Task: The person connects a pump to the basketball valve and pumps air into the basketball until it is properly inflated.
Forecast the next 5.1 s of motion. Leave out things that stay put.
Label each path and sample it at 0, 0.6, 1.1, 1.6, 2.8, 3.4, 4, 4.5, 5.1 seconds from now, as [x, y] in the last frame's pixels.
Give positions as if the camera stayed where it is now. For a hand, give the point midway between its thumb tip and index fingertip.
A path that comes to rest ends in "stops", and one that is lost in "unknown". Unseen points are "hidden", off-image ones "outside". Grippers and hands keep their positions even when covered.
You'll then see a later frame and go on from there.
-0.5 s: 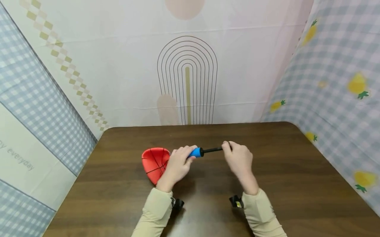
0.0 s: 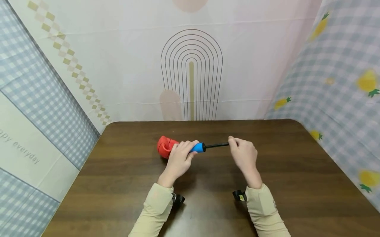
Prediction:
deflated red basketball: [166, 147] [165, 150] [157, 149] [164, 147] [178, 148] stops
blue hand pump with black handle: [194, 147] [202, 147] [210, 145] [210, 147] [210, 151] stops
left hand: [201, 148] [209, 147] [191, 141] [183, 149] [194, 156] stops
right hand: [234, 145] [217, 145] [219, 140] [219, 140] [219, 147] [220, 148] [219, 144] [219, 146] [220, 148]

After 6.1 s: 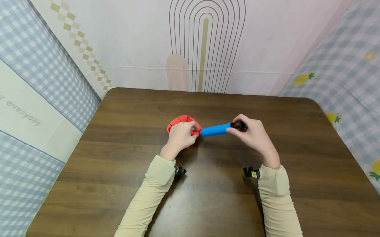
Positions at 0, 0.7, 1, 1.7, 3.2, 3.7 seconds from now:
blue hand pump with black handle: [217, 130] [218, 129] [218, 128] [217, 129] [217, 132] [230, 125]
right hand: [231, 127] [229, 127] [230, 128] [231, 127] [231, 130] [245, 124]

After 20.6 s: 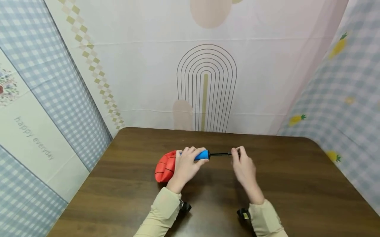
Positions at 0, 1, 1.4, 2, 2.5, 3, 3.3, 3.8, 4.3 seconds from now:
deflated red basketball: [166, 167] [172, 167] [168, 167] [168, 165] [173, 167] [171, 167] [174, 167] [171, 166] [179, 166]
blue hand pump with black handle: [198, 155] [207, 159] [199, 155] [200, 154] [208, 159] [205, 157] [209, 159] [200, 157] [207, 160]
left hand: [209, 154] [216, 159] [210, 154] [211, 154] [217, 158] [215, 156] [219, 158] [211, 155] [217, 158]
right hand: [231, 151] [220, 153] [236, 149] [232, 149] [222, 153] [233, 150] [225, 153] [242, 147] [225, 152]

